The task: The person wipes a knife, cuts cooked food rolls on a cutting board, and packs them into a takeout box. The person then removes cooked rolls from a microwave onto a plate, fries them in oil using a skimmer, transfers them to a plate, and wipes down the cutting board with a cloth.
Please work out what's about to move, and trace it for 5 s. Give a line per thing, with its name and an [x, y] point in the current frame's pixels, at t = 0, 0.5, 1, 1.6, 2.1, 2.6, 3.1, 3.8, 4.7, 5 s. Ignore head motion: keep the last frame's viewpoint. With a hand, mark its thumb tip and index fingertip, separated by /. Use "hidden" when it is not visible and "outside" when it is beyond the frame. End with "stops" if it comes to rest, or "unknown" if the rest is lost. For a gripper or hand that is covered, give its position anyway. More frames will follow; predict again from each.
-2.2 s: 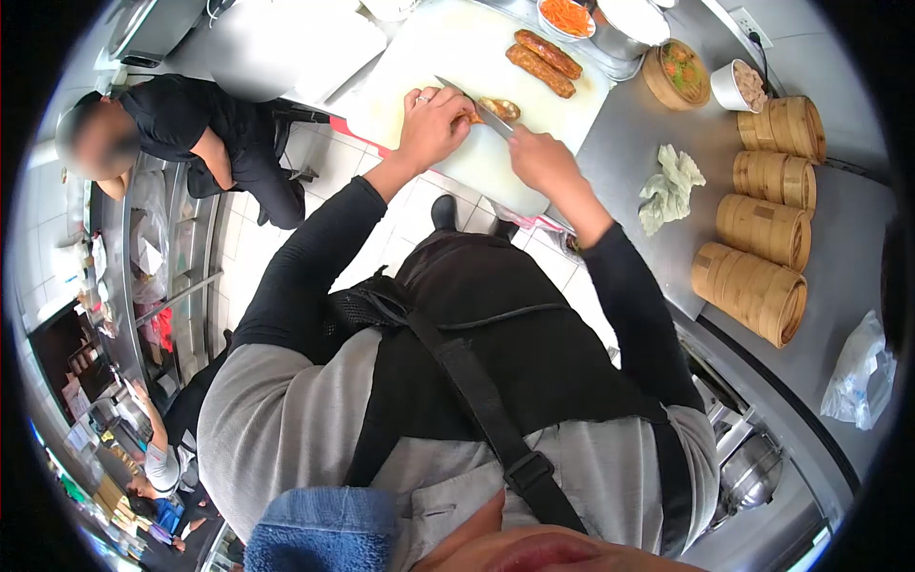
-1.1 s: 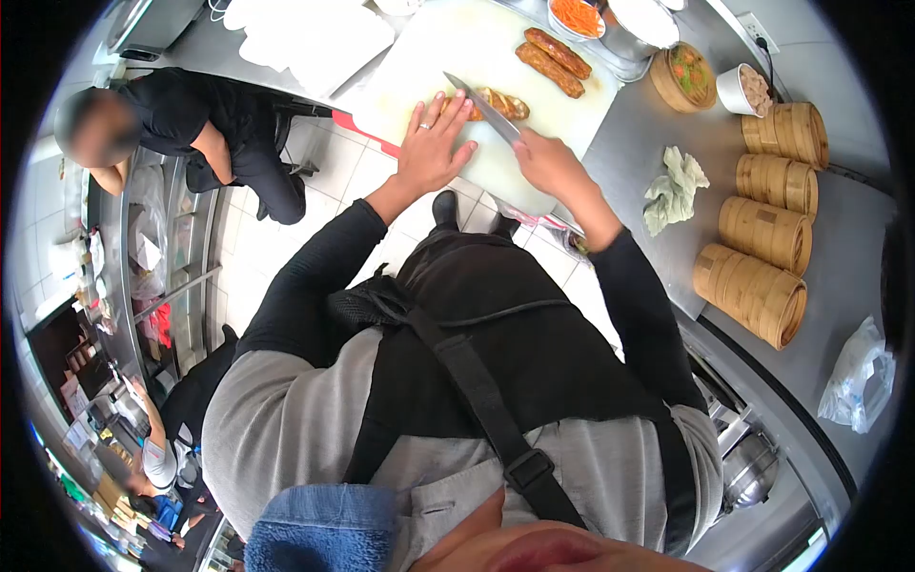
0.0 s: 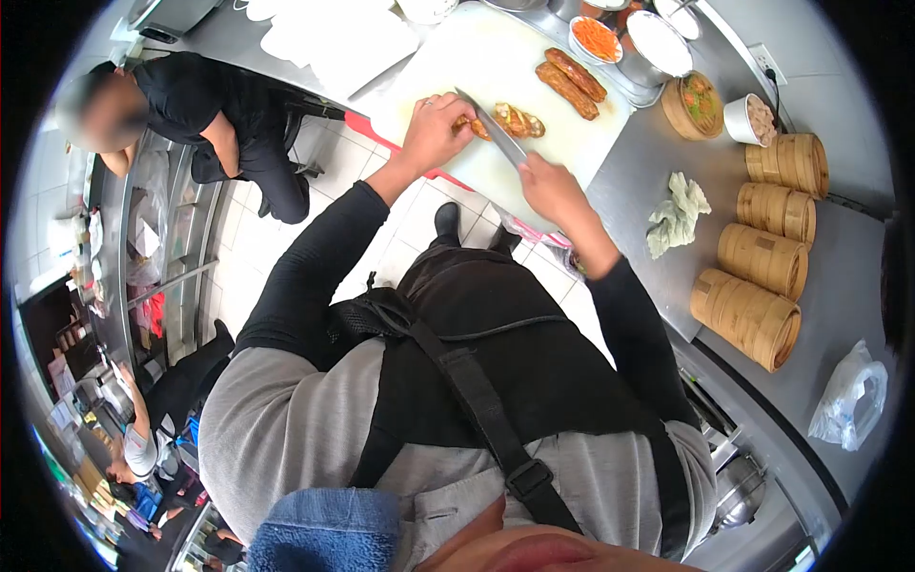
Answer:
yellow-handled knife: [513, 152] [500, 142] [511, 145] [545, 123] [559, 107] stops
fried food roll: [497, 123] [498, 122] [495, 120] [498, 117] [483, 122] [465, 119] [496, 124] [498, 128] [489, 131] [459, 103]
left hand: [466, 128]/[470, 119] [465, 129]/[468, 120] [458, 124]/[459, 118] [467, 139]/[460, 105] [471, 144]/[478, 103] [465, 136]/[468, 95] [466, 145]/[475, 109] [495, 151]/[496, 101] [467, 140]/[482, 107] [432, 106]/[439, 82]
right hand: [522, 165]/[527, 165] [514, 164]/[521, 163] [517, 158]/[524, 158] [548, 141]/[560, 138] [505, 128]/[511, 106] [477, 123]/[476, 109] [541, 138]/[539, 112] [529, 145]/[527, 119] [499, 146]/[509, 110] [465, 106]/[463, 80]

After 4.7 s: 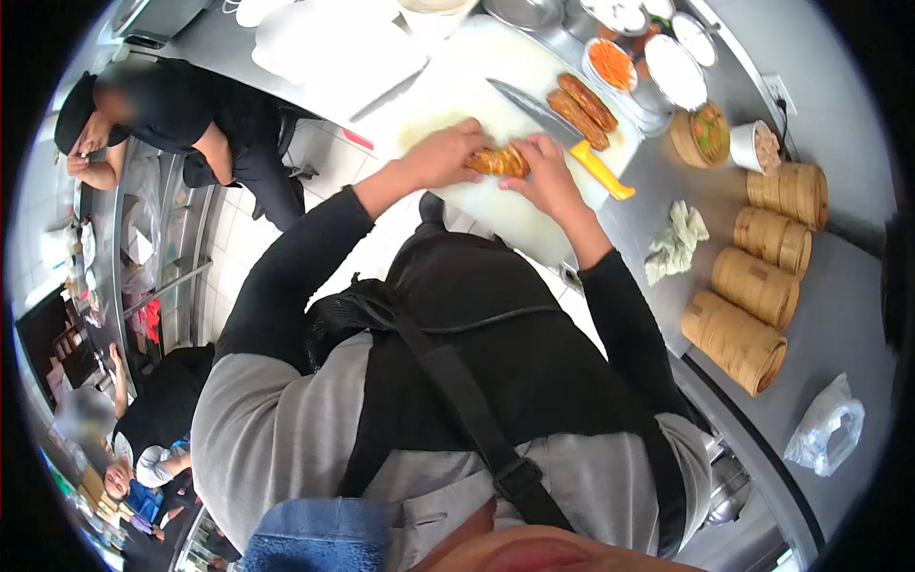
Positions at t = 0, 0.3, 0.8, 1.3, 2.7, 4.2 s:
yellow-handled knife: [569, 137] [569, 137] [569, 137] [573, 166] [570, 175] [546, 165]
fried food roll: [496, 162] [468, 134] [357, 57] stops
fried food roll: [578, 119] [578, 119] [578, 119] [580, 121] [529, 157] [521, 152]
left hand: [476, 175]/[492, 141] [441, 141]/[449, 114] [343, 79]/[336, 55] [555, 101]/[574, 87] [553, 173]/[554, 163] [545, 201]/[536, 153]
right hand: [508, 182]/[519, 145] [475, 141]/[474, 113] [382, 75]/[382, 49] [604, 213]/[608, 196] [592, 202]/[593, 197] [571, 199]/[573, 196]

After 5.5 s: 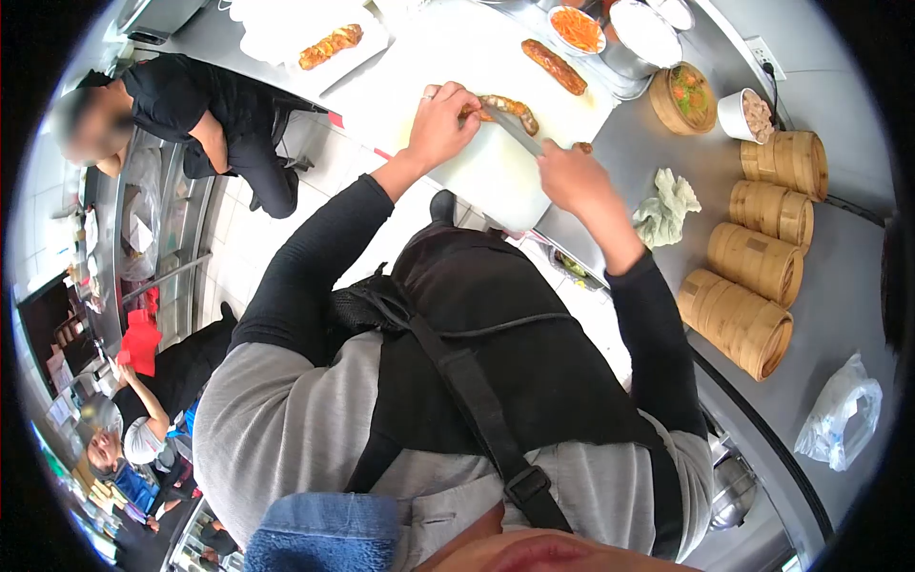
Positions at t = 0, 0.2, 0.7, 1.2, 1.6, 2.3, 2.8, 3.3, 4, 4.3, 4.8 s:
yellow-handled knife: [529, 143] [512, 131] [522, 138] [494, 130] [516, 143] [532, 106] [542, 84] stops
fried food roll: [493, 110] [494, 110] [490, 109] [487, 109] [485, 110] [492, 110] [494, 111] [496, 109] [484, 112] [470, 112] [471, 112]
left hand: [474, 117]/[476, 106] [474, 115]/[475, 106] [457, 115]/[457, 103] [460, 116]/[460, 105] [444, 115]/[443, 106] [451, 119]/[459, 81] [458, 121]/[494, 92] [484, 123]/[491, 78] [467, 130]/[479, 101] [463, 128]/[474, 103] [471, 126]/[480, 100]
right hand: [540, 157]/[548, 155] [522, 148]/[528, 146] [535, 158]/[543, 155] [500, 147]/[508, 143] [528, 163]/[537, 160] [553, 128]/[566, 122] [515, 138]/[525, 129] [538, 119]/[544, 111] [500, 127]/[506, 121] [483, 130]/[487, 123] [494, 119]/[492, 109]

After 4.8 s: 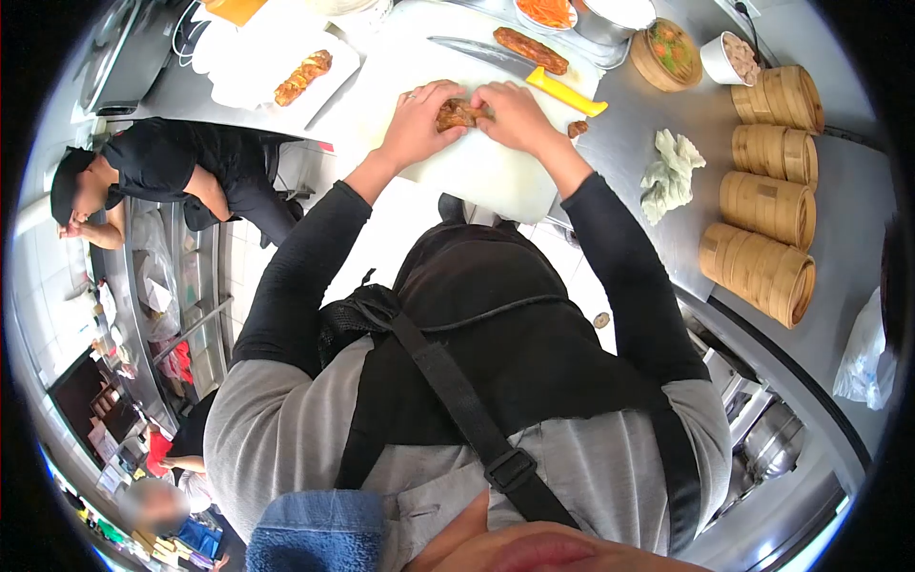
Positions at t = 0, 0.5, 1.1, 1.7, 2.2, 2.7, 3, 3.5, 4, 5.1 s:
yellow-handled knife: [523, 71] [523, 71] [523, 71] [523, 71] [523, 71] [523, 71] [523, 71] [523, 71] [523, 71] [586, 159]
fried food roll: [459, 114] [470, 110] [467, 114] [453, 116] [454, 115] [449, 116] [418, 103] [306, 90] [312, 82] [312, 82]
fried food roll: [530, 50] [530, 50] [530, 50] [530, 50] [530, 50] [530, 50] [530, 50] [530, 50] [530, 50] [472, 117]
left hand: [462, 129]/[465, 101] [469, 126]/[479, 84] [467, 131]/[489, 78] [430, 141]/[434, 96] [434, 135]/[441, 100] [435, 137]/[442, 100] [400, 123]/[404, 92] [290, 109]/[273, 89] [297, 99]/[285, 97] [476, 133]/[462, 93]
right hand: [484, 117]/[479, 107] [507, 112]/[510, 103] [575, 138]/[571, 123] [490, 113]/[487, 99] [496, 103]/[483, 95] [469, 133]/[467, 99] [427, 118]/[421, 89] [319, 91]/[304, 59] [334, 77]/[335, 48] [610, 183]/[610, 177]

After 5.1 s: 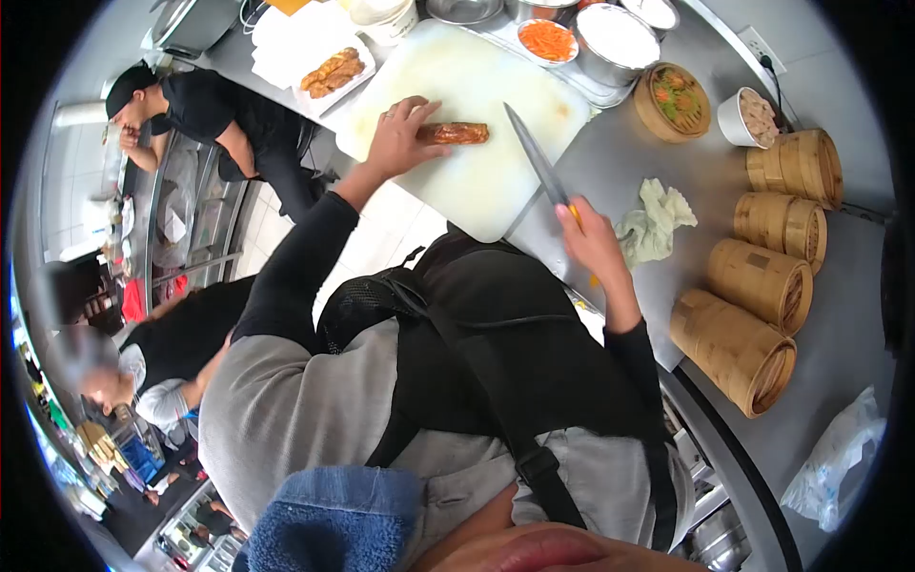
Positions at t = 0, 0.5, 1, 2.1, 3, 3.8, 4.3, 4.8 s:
yellow-handled knife: [555, 192] [502, 148] [512, 158] [478, 145] [484, 147] [477, 161] [482, 154] [519, 88]
left hand: [446, 146]/[440, 109] [466, 141]/[469, 133] [454, 138]/[453, 130] [457, 165]/[436, 123] [422, 137]/[420, 130] [407, 142]/[407, 134] [407, 143]/[403, 131] [438, 156]/[432, 112]
right hand: [562, 214]/[568, 210] [511, 164]/[516, 161] [514, 168]/[519, 163] [477, 156]/[486, 155] [483, 163]/[493, 163] [467, 168]/[479, 167] [474, 172]/[491, 173] [477, 110]/[487, 104]

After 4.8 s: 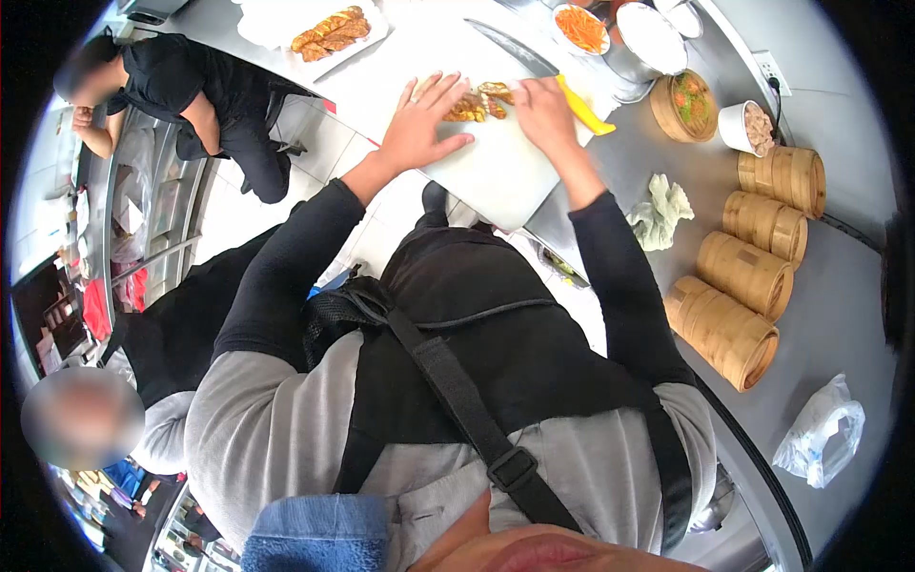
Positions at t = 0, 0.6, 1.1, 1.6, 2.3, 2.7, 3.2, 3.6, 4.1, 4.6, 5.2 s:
fried food roll: [326, 27] [326, 27] [326, 27] [326, 27] [326, 27] [326, 27] [326, 27] [326, 27] [296, 74] [196, 157] [130, 207]
fried food roll: [335, 40] [335, 40] [335, 40] [335, 40] [335, 40] [335, 40] [335, 40] [335, 40] [303, 88] [210, 164] [132, 221]
fried food roll: [478, 103] [485, 107] [483, 109] [483, 112] [458, 116] [341, 41] [331, 53] [330, 56] [298, 103] [213, 176] [130, 235]
white takeout box: [316, 23] [316, 23] [316, 23] [316, 23] [316, 23] [316, 23] [316, 23] [316, 23] [287, 60] [183, 158] [114, 225]
left hand: [471, 138]/[467, 89] [474, 132]/[483, 87] [474, 130]/[477, 99] [474, 133]/[489, 96] [439, 120]/[453, 100] [322, 60]/[319, 35] [315, 74]/[313, 43] [284, 55]/[277, 61] [254, 99]/[279, 91] [174, 209]/[197, 173] [124, 261]/[127, 234]
right hand: [514, 92]/[521, 86] [508, 120]/[513, 110] [523, 104]/[523, 88] [532, 110]/[531, 93] [471, 132]/[470, 100] [359, 47]/[347, 20] [342, 36]/[342, 32] [372, 16]/[378, 12] [343, 68]/[346, 61] [256, 130]/[255, 109] [241, 126]/[246, 110]

